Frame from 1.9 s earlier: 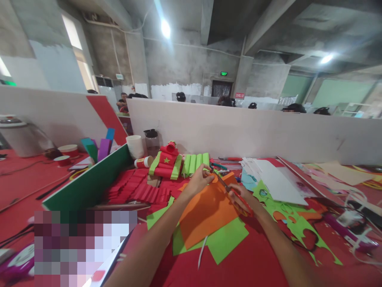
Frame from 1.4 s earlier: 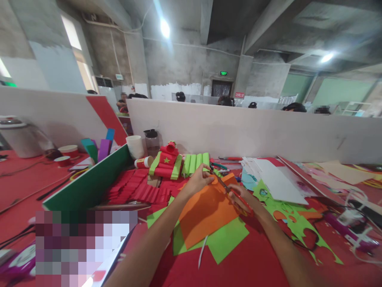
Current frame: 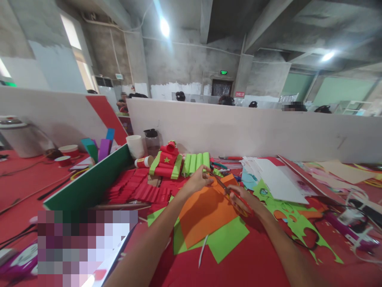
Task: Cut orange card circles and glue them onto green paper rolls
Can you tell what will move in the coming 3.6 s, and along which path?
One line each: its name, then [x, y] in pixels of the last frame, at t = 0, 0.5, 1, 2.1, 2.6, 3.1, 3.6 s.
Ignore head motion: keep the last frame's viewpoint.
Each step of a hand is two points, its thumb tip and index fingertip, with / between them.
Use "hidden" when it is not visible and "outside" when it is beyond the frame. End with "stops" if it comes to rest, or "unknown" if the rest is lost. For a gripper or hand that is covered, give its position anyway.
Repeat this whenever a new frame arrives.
scissors with orange-yellow handles: [232, 196] [231, 196] [231, 196] [231, 197] [237, 190] [230, 208] [231, 215]
orange card circle: [211, 181] [210, 181] [210, 181] [210, 182] [206, 181] [198, 187] [200, 189]
left hand: [215, 180]/[210, 173] [216, 181]/[211, 174] [215, 182]/[211, 174] [217, 182]/[212, 174] [210, 180]/[208, 177] [199, 185]/[199, 184] [202, 188]/[200, 187]
right hand: [227, 192]/[226, 197] [227, 193]/[225, 197] [226, 193]/[226, 197] [225, 195]/[226, 198] [229, 189]/[230, 191] [231, 221]/[224, 211] [240, 223]/[223, 212]

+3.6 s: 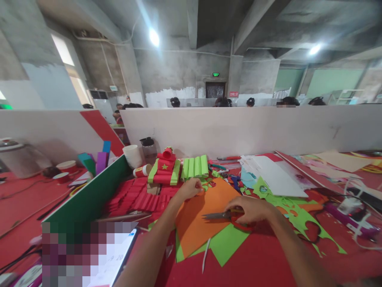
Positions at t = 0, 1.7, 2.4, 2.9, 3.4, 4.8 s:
scissors with orange-yellow handles: [227, 216] [235, 212] stops
orange card sheet: [205, 218] [217, 179] [253, 201] [267, 206] stops
orange card circle: [200, 192] [194, 171] [199, 191] [200, 191] [201, 192] [207, 187]
left hand: [202, 191]/[200, 191] [204, 171]/[200, 170] [202, 185]/[199, 186] [204, 184]/[203, 183] [203, 182]/[206, 181] [208, 184]/[205, 189]
right hand: [241, 222]/[224, 213] [251, 174]/[229, 177] [265, 177]/[262, 172] [257, 165]/[257, 158] [211, 185]/[209, 181] [211, 188]/[211, 186]

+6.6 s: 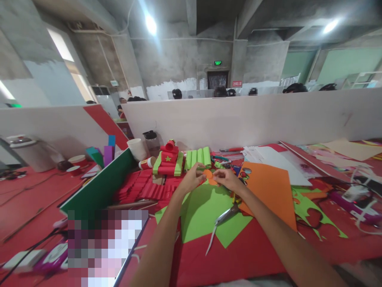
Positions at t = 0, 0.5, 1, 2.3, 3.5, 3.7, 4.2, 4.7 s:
orange card circle: [208, 174] [207, 179] [195, 181] [204, 179] [195, 194] [192, 193] [198, 196] [200, 193]
orange card circle: [213, 180] [212, 181] [210, 183] [210, 184] [209, 197] stops
left hand: [208, 176]/[206, 171] [206, 180]/[210, 181] [195, 180]/[198, 176] [207, 181]/[206, 180] [194, 193]/[193, 191] [191, 192]/[193, 189] [197, 194]/[198, 191] [201, 192]/[198, 189]
right hand: [212, 179]/[212, 178] [212, 178]/[210, 177] [212, 183]/[210, 180] [212, 183]/[210, 181] [209, 195]/[207, 193] [209, 196]/[207, 192] [211, 192]/[209, 192] [209, 195]/[208, 193]

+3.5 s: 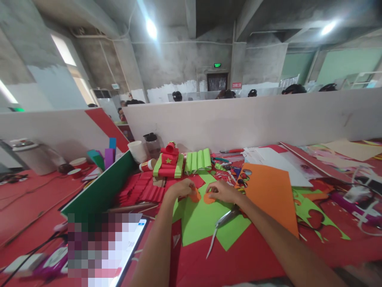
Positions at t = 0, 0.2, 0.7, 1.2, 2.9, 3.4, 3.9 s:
orange card circle: [195, 196] [193, 194] [198, 197] [201, 195] [204, 199] stops
left hand: [194, 194]/[194, 193] [192, 193]/[193, 190] [197, 195]/[198, 193] [201, 193]/[199, 191] [193, 180]/[191, 173] [195, 179]/[195, 173] [186, 175]/[187, 168]
right hand: [209, 197]/[207, 195] [209, 198]/[207, 194] [211, 193]/[209, 193] [210, 196]/[208, 195] [201, 165]/[196, 163] [147, 230]/[137, 235] [207, 163]/[204, 159]

